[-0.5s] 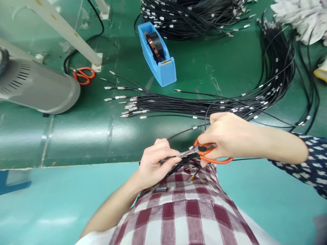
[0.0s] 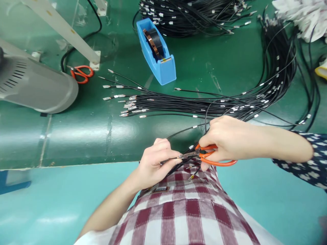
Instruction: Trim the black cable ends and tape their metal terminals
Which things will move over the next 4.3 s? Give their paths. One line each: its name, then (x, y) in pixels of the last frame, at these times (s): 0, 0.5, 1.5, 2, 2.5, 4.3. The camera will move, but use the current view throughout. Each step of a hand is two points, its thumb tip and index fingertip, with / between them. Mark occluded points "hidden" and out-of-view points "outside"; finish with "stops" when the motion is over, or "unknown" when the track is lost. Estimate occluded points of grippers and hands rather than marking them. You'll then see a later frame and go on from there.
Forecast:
orange-handled scissors: (206, 154) (206, 157) (205, 137) (187, 129) (187, 128) (209, 131)
black cable with metal terminal: (168, 161) (168, 160) (172, 157) (161, 145) (164, 151) (165, 136)
left hand: (180, 158)/(184, 159) (181, 157)/(185, 158) (181, 158)/(185, 158) (169, 143)/(172, 149) (158, 129)/(159, 147) (171, 136)/(171, 136)
right hand: (200, 156)/(219, 150) (201, 158)/(219, 156) (192, 145)/(202, 150) (167, 144)/(177, 140) (170, 150)/(179, 141) (194, 145)/(208, 131)

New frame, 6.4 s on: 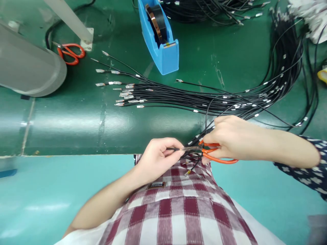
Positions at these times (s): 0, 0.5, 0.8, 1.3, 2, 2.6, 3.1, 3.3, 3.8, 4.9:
right hand: (207, 149)/(223, 150) (207, 148)/(223, 150) (209, 146)/(220, 151) (203, 152)/(221, 152) (207, 146)/(221, 150) (207, 144)/(223, 148) (199, 158)/(220, 158) (200, 147)/(217, 145) (202, 147)/(221, 147) (204, 149)/(219, 151)

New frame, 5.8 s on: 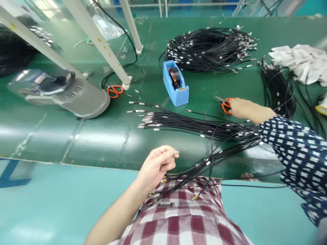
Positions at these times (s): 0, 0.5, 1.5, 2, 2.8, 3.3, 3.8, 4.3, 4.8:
black cable with metal terminal: (173, 154) (162, 144) hidden hidden (160, 144) (165, 146) (160, 147) (162, 144) (167, 148)
piece of amber tape: hidden hidden hidden hidden (168, 143) (175, 147) (173, 143) (173, 143) (169, 144)
left hand: (175, 149)/(176, 157) (165, 142)/(168, 142) (161, 138)/(163, 137) (157, 138)/(161, 135) (165, 140)/(168, 142) (175, 144)/(173, 148) (172, 143)/(168, 148) (165, 143)/(159, 139) (169, 147)/(169, 138)
right hand: (223, 105)/(226, 104) (226, 105)/(227, 106) (37, 109)/(35, 98) (18, 94)/(6, 92) (165, 128)/(165, 133) (170, 136)/(170, 138) (172, 135)/(171, 139) (173, 143)/(174, 145) (169, 143)/(170, 148)

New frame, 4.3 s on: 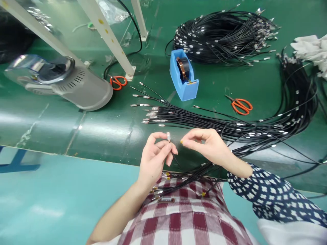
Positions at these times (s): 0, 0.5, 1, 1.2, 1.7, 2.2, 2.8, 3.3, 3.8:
orange-handled scissors: (239, 105) (239, 105) (239, 105) (239, 105) (239, 105) (239, 105) (238, 104) (225, 157) (225, 166)
black cable with metal terminal: (169, 142) (174, 147) (179, 150) (181, 152) (181, 153) (183, 148) (188, 154) (189, 157) (190, 161)
piece of amber tape: (181, 142) (177, 143) (181, 139) (184, 141) (187, 143) (197, 133) (210, 137) (222, 140) (217, 152)
left hand: (172, 142)/(166, 137) (177, 146)/(176, 136) (180, 147)/(181, 152) (183, 152)/(185, 154) (183, 153)/(187, 156) (187, 147)/(185, 147) (196, 154)/(198, 155) (195, 157)/(198, 159) (195, 160)/(198, 163)
right hand: (181, 142)/(182, 145) (176, 143)/(178, 147) (177, 142)/(181, 140) (180, 145)/(184, 142) (182, 146)/(186, 145) (199, 130)/(200, 129) (241, 110)/(243, 100) (228, 164)/(221, 142) (223, 161)/(220, 153)

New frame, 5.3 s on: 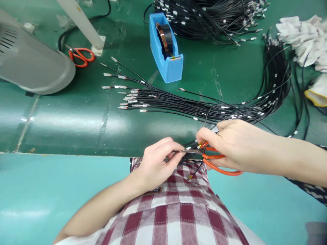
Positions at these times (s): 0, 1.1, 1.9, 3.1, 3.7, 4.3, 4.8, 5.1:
orange-handled scissors: (211, 157) (215, 148) (220, 90) stops
black cable with metal terminal: (177, 152) (173, 150) (162, 131) (160, 137) (160, 136) (159, 145) (160, 136) (152, 132)
piece of amber tape: (201, 145) (202, 134) (199, 84) (160, 109) (162, 109) stops
left hand: (183, 151)/(184, 153) (181, 150)/(182, 152) (166, 130)/(166, 130) (159, 133)/(159, 136) (155, 128)/(156, 137) (162, 138)/(164, 139) (164, 137)/(164, 137) (157, 133)/(155, 125)
right hand: (210, 150)/(206, 145) (206, 154)/(204, 138) (197, 98)/(196, 86) (152, 130)/(160, 111) (152, 129)/(161, 112) (154, 129)/(162, 112) (154, 128)/(163, 112) (161, 115)/(162, 115)

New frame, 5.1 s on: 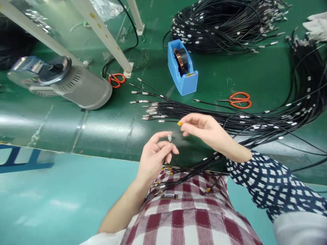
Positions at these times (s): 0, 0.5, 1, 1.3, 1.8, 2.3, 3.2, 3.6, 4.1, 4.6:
black cable with metal terminal: (170, 142) (171, 143) (173, 143) (173, 144) (170, 145) (169, 143) (170, 145) (171, 144) (174, 153) (175, 158)
piece of amber tape: (180, 124) (174, 139) (174, 139) (174, 138) (170, 136) (170, 137) (170, 139) (171, 139) (174, 143) (175, 150)
left hand: (175, 143)/(172, 135) (174, 144)/(172, 134) (176, 145)/(175, 135) (175, 145)/(174, 136) (172, 138)/(172, 135) (166, 135)/(168, 134) (172, 142)/(173, 145) (174, 142)/(174, 145) (168, 139)/(175, 142) (176, 148)/(178, 155)
right hand: (179, 128)/(179, 126) (175, 141)/(176, 143) (175, 140)/(176, 143) (173, 139)/(175, 143) (170, 138)/(173, 143) (173, 137)/(172, 139) (169, 137)/(173, 142) (172, 137)/(171, 135) (171, 138)/(176, 143) (173, 144)/(179, 149)

